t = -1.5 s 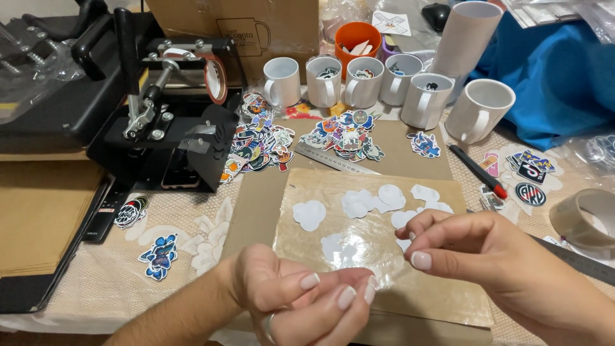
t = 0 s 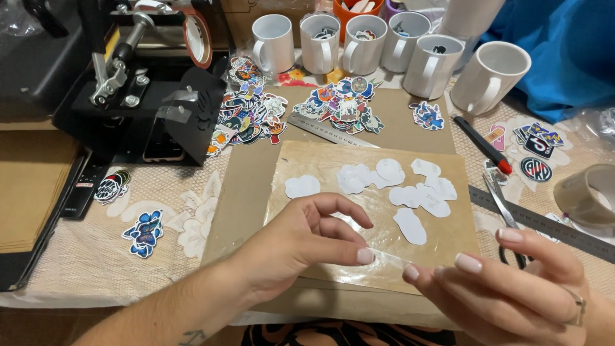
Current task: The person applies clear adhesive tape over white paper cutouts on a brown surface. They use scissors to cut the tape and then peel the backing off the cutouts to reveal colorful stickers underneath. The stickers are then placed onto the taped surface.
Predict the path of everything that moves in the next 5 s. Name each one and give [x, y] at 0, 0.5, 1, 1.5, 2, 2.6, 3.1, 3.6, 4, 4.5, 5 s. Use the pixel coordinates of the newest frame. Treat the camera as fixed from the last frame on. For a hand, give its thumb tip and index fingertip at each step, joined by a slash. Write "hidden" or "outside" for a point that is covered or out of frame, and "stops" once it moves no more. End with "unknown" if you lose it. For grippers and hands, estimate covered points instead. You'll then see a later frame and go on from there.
black-handled scissors: [505, 215] [505, 215] [505, 215] [505, 215] [505, 215] [512, 222] [423, 264] [384, 249] [388, 252] [389, 265] [419, 272]
strip of clear tape: [389, 259] [392, 260] [399, 243] [397, 235] [360, 189] [334, 174] [352, 197] [376, 221] [378, 222] [332, 220] [342, 240]
left hand: [369, 259]/[366, 227] [387, 278]/[389, 233] [387, 245]/[384, 236] [388, 237]/[389, 230] [349, 198]/[353, 189] [324, 178]/[325, 171] [343, 196]/[342, 190] [366, 218]/[366, 216] [368, 219]/[367, 215] [329, 192]/[346, 181] [343, 220]/[347, 208]
right hand: [418, 267]/[412, 277] [426, 267]/[426, 263] [415, 257]/[420, 240] [411, 248]/[404, 234] [480, 206]/[511, 170] [518, 262]/[529, 231] [403, 301]/[423, 261] [355, 282]/[371, 258] [362, 274]/[379, 268] [364, 301]/[374, 291] [450, 317]/[413, 315]

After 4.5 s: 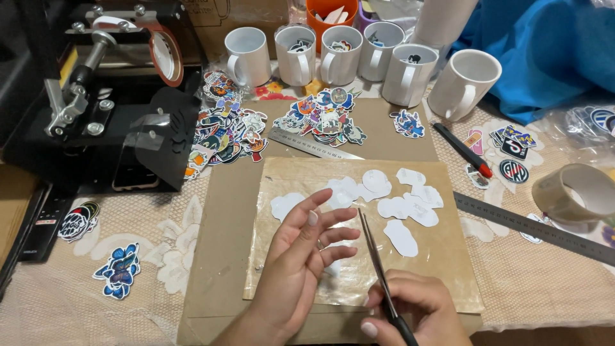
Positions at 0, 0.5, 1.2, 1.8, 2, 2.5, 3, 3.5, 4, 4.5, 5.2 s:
black-handled scissors: [385, 288] [418, 296] [411, 295] [402, 290] [401, 294] [524, 220] [510, 211] stops
strip of clear tape: [323, 242] [334, 260] [370, 247] [370, 251] [368, 253] [277, 199] [267, 192] [250, 180] [245, 178] [269, 198] hidden
green and white figure sticker: [282, 206] [282, 206] [282, 206] [282, 206] [282, 206] [282, 206] [282, 206] [283, 210] [288, 202] [309, 211] [304, 218]
left hand: [319, 215]/[334, 199] [335, 241]/[337, 226] [365, 246]/[361, 203] [368, 249]/[366, 206] [365, 247]/[356, 206] [262, 222]/[249, 182] [255, 217]/[251, 185] [242, 211]/[238, 182] [242, 212]/[233, 182] [255, 228]/[260, 201] [287, 245]/[298, 230]
right hand: [362, 323]/[371, 311] [451, 338]/[413, 336] [458, 331]/[420, 334] [446, 324]/[409, 327] [447, 330]/[408, 332] [523, 243]/[536, 210] [377, 228]/[369, 215] [297, 235]/[296, 203] [299, 201]/[291, 201] [319, 208]/[313, 222] [319, 226]/[317, 246]

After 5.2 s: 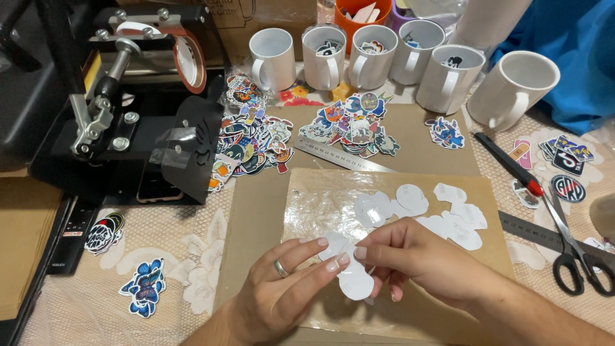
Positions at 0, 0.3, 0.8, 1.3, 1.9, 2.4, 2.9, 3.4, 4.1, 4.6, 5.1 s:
black-handled scissors: [567, 237] [567, 237] [567, 237] [567, 237] [567, 237] [567, 237] [567, 237] [567, 237] [591, 253] [494, 344] [491, 338]
strip of clear tape: hidden hidden hidden hidden hidden hidden hidden [320, 241] [403, 262] [456, 275] [455, 281]
green and white figure sticker: [340, 250] [338, 249] [332, 244] [315, 185] [310, 186] stops
left hand: [322, 279]/[334, 264] [322, 274]/[333, 261] [324, 250]/[305, 197] [311, 246]/[264, 180] [310, 245]/[274, 186] [309, 245]/[274, 185] [285, 216]/[288, 204] [317, 248]/[315, 229] [394, 270]/[395, 256] [430, 275]/[429, 269] [431, 277]/[429, 275]
right hand: [354, 254]/[350, 276] [351, 255]/[349, 280] [341, 246]/[341, 248] [321, 182]/[324, 174] [316, 184]/[322, 183] [317, 187]/[319, 187] [313, 203]/[308, 195] [438, 239]/[441, 223] [577, 279]/[595, 253] outside [436, 342]/[439, 336]

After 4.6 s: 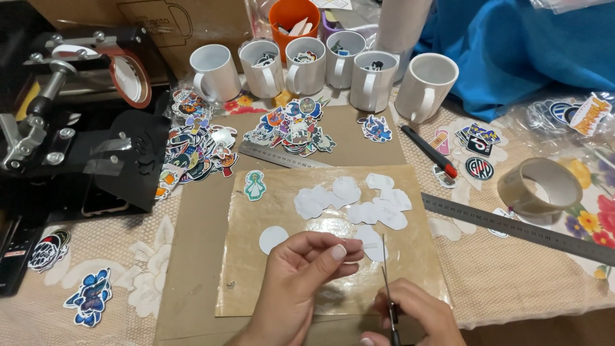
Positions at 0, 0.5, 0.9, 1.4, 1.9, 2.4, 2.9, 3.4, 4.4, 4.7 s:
black-handled scissors: [390, 300] [379, 293] [380, 293] [381, 304] [382, 316] [476, 213] [470, 210] stops
round blue sticker: [274, 240] [274, 240] [274, 240] [274, 240] [274, 240] [274, 240] [274, 239] [267, 235] [270, 255] [277, 208]
left hand: [342, 249]/[345, 246] [346, 252]/[348, 251] [345, 251]/[345, 248] [336, 256]/[339, 214] [322, 257]/[309, 215] [239, 260]/[228, 224] [234, 276]/[261, 234] [252, 269]/[234, 217] [259, 263]/[218, 221] [264, 247]/[226, 201]
right hand: [358, 335]/[376, 318] [360, 312]/[363, 306] [365, 307]/[364, 302] unknown

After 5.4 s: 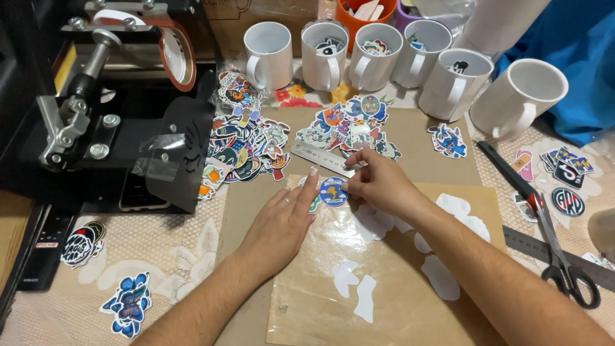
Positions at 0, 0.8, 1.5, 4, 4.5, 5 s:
black-handled scissors: [554, 250] [554, 250] [554, 250] outside outside outside
round blue sticker: [333, 191] [335, 190] [383, 238] stops
left hand: [312, 214]/[315, 171] [310, 216]/[320, 175] [304, 243]/[307, 229] [365, 316]/[344, 250] outside/[379, 265] [338, 307]/[318, 258]
right hand: [348, 191]/[345, 171] [352, 197]/[344, 192] [569, 248]/[582, 227] outside unknown

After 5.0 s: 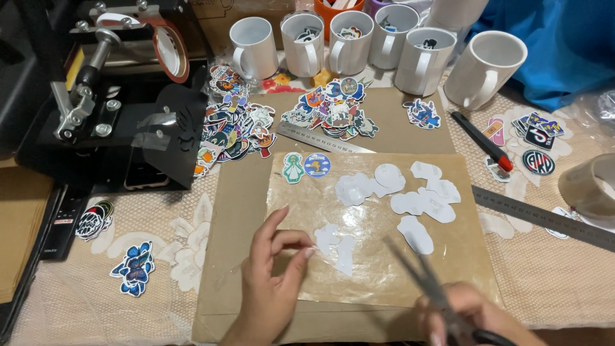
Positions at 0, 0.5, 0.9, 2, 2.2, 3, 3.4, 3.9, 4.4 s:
black-handled scissors: [442, 306] [538, 229] [539, 223] [514, 217] stops
blue and yellow trefoil sticker: [327, 237] [329, 237] [331, 237] [317, 231] [333, 226] [342, 186] [340, 184] stops
glossy taped brown sheet: [374, 227] [374, 227] [374, 227] [379, 257] stops
left hand: [309, 255]/[289, 212] [298, 255]/[318, 230] [299, 257]/[324, 229] [313, 239]/[287, 192] [329, 232]/[305, 184] [342, 256]/[316, 168] [342, 247]/[323, 175] stops
right hand: outside/[452, 333] [511, 246]/[528, 233] [511, 239]/[538, 251] [370, 242]/[367, 226] [348, 225]/[347, 222] [347, 180]/[349, 184] [345, 178]/[346, 182] [346, 177]/[345, 184] [357, 196]/[351, 197]

